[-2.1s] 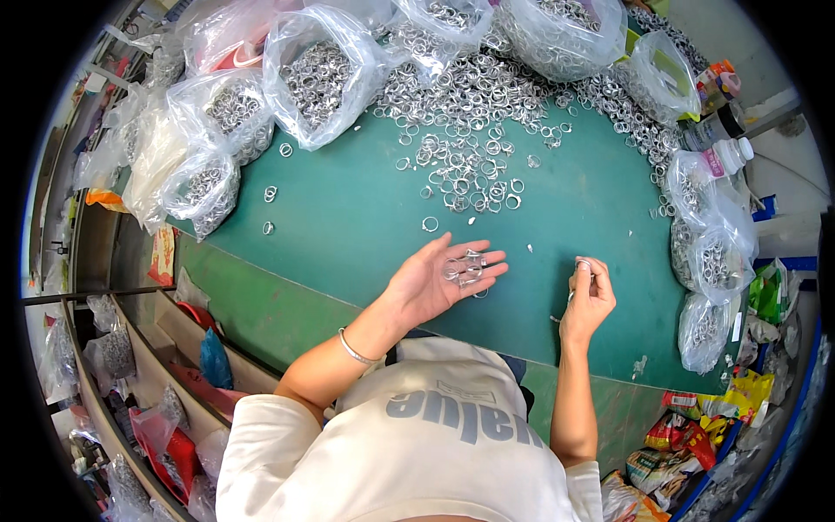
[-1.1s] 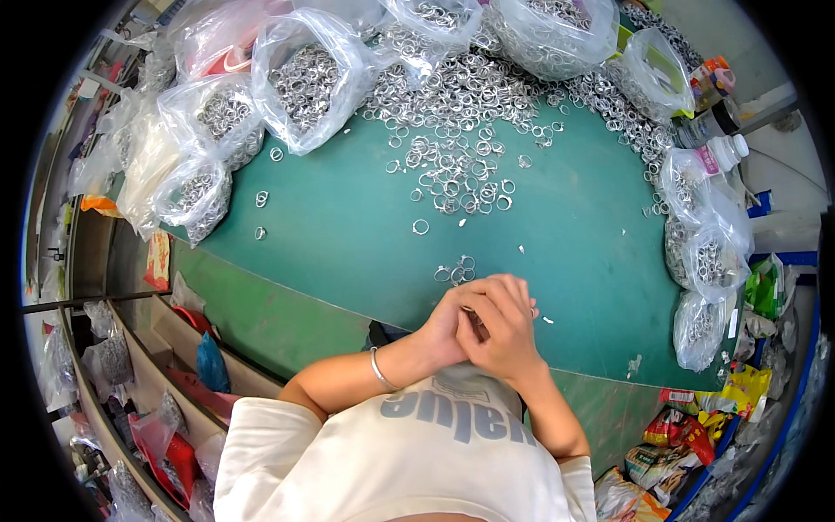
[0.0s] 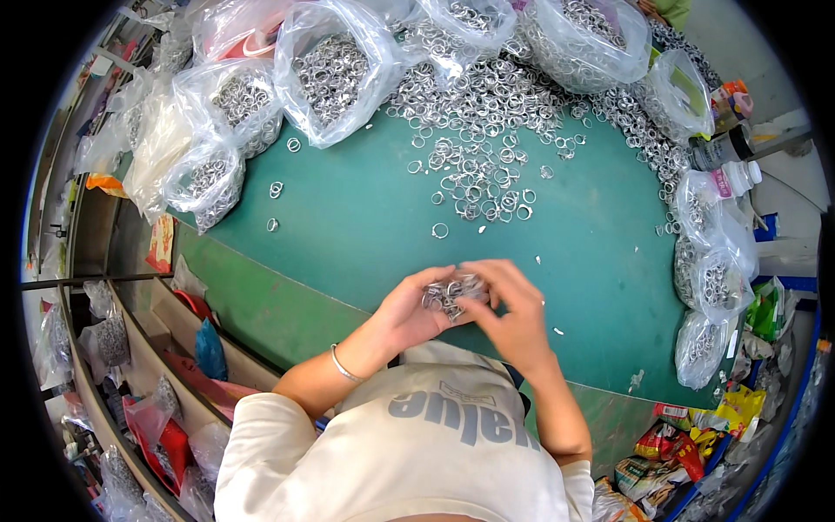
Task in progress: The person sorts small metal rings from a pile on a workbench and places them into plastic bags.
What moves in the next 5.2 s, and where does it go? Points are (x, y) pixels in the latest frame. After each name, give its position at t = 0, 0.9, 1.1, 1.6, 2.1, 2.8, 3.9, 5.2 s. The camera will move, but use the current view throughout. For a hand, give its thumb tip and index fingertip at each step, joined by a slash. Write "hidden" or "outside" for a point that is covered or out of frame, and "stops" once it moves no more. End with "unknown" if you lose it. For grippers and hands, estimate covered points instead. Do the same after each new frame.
handful of silver rings: (453, 295) (462, 270) (451, 266) (443, 240) (464, 250) (511, 238) hidden hidden
loose pile of silver rings: (480, 111) (480, 111) (480, 111) (480, 111) (480, 111) (480, 111) (480, 111) (522, 120)
left hand: (448, 265)/(473, 271) (455, 238)/(478, 239) (447, 234)/(465, 235) (433, 206)/(457, 199) (469, 217)/(486, 225) (513, 205)/(528, 217) (516, 92)/(527, 88) (517, 136)/(517, 98)
right hand: (466, 300)/(469, 265) (491, 277)/(491, 257) (520, 286)/(517, 277) (516, 296)/(509, 291) (539, 281)/(523, 257) (578, 265)/(564, 217) (569, 272)/(562, 261) (524, 113)/(533, 95)

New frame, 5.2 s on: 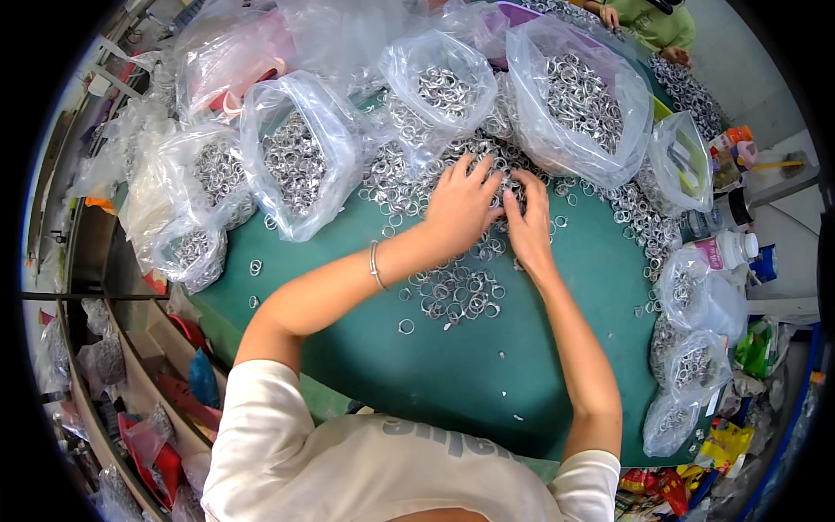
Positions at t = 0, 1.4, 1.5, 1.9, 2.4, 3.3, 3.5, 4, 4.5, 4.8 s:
loose pile of silver rings: (502, 196) (489, 291) (482, 301) (512, 236) (493, 225) (476, 310) (479, 310) (482, 312) (465, 302) (458, 299)
left hand: (497, 214)/(499, 172) (471, 322)/(489, 263) (457, 343)/(482, 288) (505, 270)/(512, 219) (447, 297)/(451, 290) (448, 324)/(465, 301) (444, 317)/(457, 299) (448, 312)/(464, 297) (451, 256)/(460, 235) (437, 260)/(448, 226)
right hand: (505, 189)/(517, 166) (503, 316)/(518, 256) (487, 333)/(496, 273) (518, 247)/(541, 204) (503, 318)/(506, 299) (498, 344)/(493, 316) (535, 329)/(530, 312) (511, 328)/(517, 304) (503, 350)/(512, 329) (528, 332)/(536, 322)

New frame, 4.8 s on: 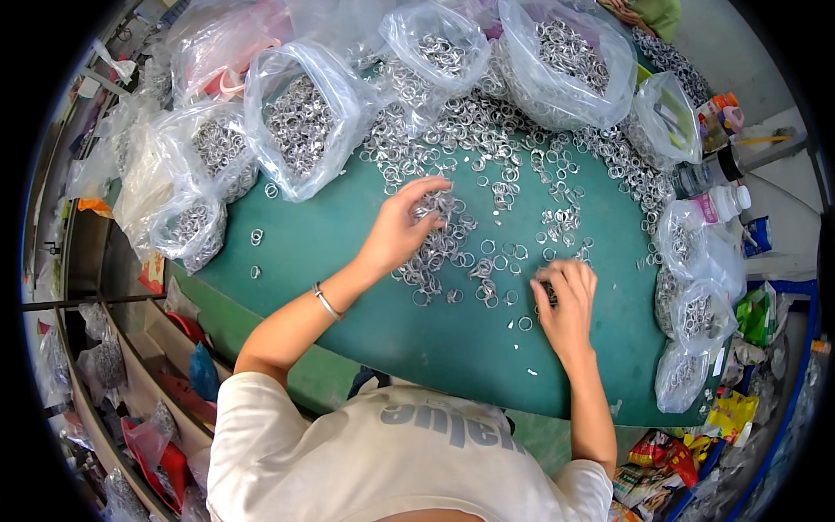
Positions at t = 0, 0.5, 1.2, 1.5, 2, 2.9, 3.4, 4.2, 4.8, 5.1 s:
loose pile of silver rings: (463, 254) (471, 254) (445, 243) (451, 238) (463, 249) (528, 252) (539, 257) (534, 277) stops
small cluster of silver rings: hidden hidden hidden hidden hidden hidden hidden hidden (483, 190) (493, 237)
left hand: (440, 216)/(450, 183) (434, 280)/(454, 253) (405, 192)/(414, 171) (422, 261)/(434, 212) (411, 282)/(425, 262) (476, 201)/(487, 176) (516, 249)/(529, 228) (468, 207)/(483, 189) (489, 208)/(501, 185) (489, 249)/(499, 227)
right hand: (534, 286)/(541, 274) (539, 276)/(534, 257) (527, 268)/(536, 245) (480, 225)/(483, 211) (559, 273)/(561, 265) (567, 229)/(574, 217) (570, 185)/(557, 153) (581, 278)/(573, 265) (574, 254)/(572, 256) (572, 290)/(573, 289)

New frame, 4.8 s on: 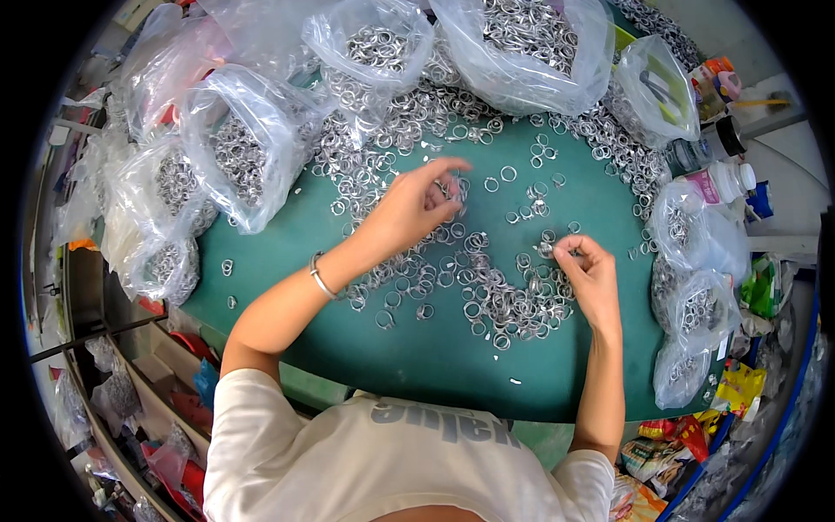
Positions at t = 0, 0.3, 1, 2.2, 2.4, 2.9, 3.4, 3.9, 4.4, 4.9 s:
small cluster of silver rings: (446, 191) (460, 243) (477, 283) (502, 330) (504, 327) (505, 338) (491, 345) (497, 340) (492, 339) (549, 330)
left hand: (455, 210)/(466, 182) (456, 257)/(466, 232) (473, 287)/(484, 276) (487, 333)/(491, 325) (492, 336)/(494, 325) (488, 344)/(490, 338) (480, 354)/(492, 338) (481, 335)/(493, 321) (491, 331)/(492, 322) (463, 289)/(470, 265)
right hand: (555, 250)/(554, 253) (556, 290)/(557, 287) (516, 317)/(524, 293) (511, 322)/(510, 315) (513, 335)/(511, 327) (512, 334)/(507, 328) (497, 354)/(499, 348) (503, 339)/(504, 338) (497, 345)/(497, 343) (564, 317)/(569, 315)

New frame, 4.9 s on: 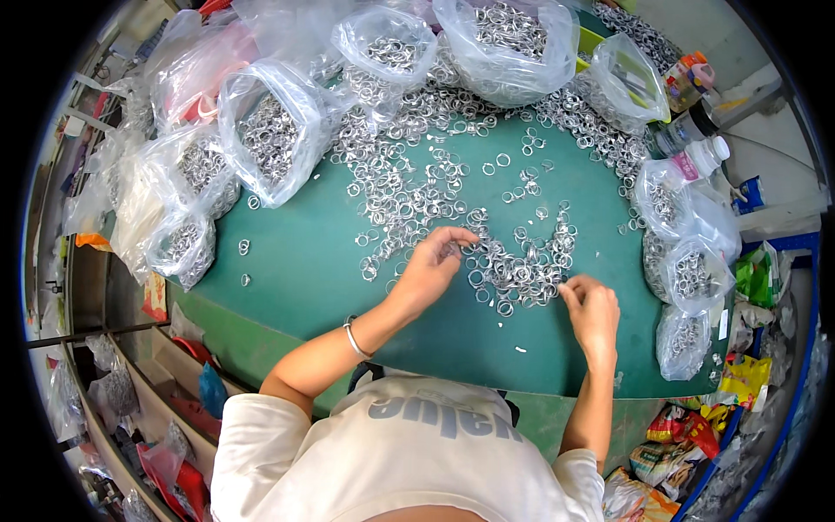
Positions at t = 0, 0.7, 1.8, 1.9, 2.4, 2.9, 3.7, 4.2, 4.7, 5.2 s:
small cluster of silver rings: (550, 296) (608, 287) (610, 291) (610, 295) (599, 279) hidden hidden hidden (598, 273) (597, 298)
left hand: (467, 262)/(472, 240) (514, 239)/(528, 227) (543, 247)/(558, 232) (540, 249)/(553, 234) (528, 237)/(531, 227) (517, 244)/(543, 219) (538, 219)/(528, 207) (494, 217)/(500, 220) (476, 245)/(489, 239) (495, 301)/(510, 280)
right hand: (563, 291)/(567, 289) (607, 272)/(607, 257) (621, 271)/(611, 279) (622, 273)/(614, 282) (580, 265)/(581, 262) (571, 219)/(571, 223) (548, 193)/(542, 192) (544, 222)/(542, 207) (573, 256)/(572, 253) (576, 282)/(587, 267)

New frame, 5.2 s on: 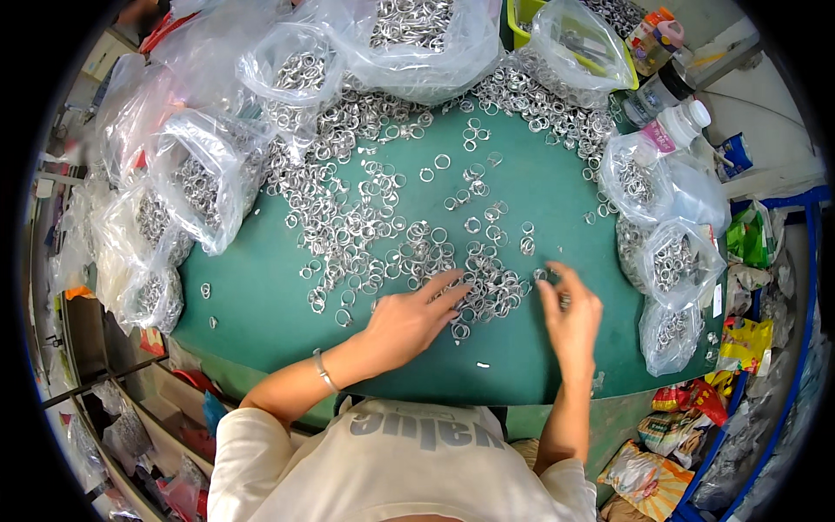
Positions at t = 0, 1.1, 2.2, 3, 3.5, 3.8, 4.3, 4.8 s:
loose pile of silver rings: (470, 281) (456, 291) (424, 288) (411, 288) (401, 284) (388, 280) stops
left hand: (451, 317)/(464, 293) (422, 308)/(431, 288) (389, 304)/(381, 297) (361, 314)/(361, 288) (304, 286)/(301, 270) (346, 291)/(343, 268) (344, 286)/(346, 258) (307, 292)/(305, 274)
right hand: (540, 284)/(551, 267) (504, 285)/(508, 274) (495, 274)/(497, 268) (460, 243)/(464, 233) (451, 236)/(439, 216) (370, 261)/(360, 251) (407, 254)/(370, 236) (463, 281)/(438, 265)

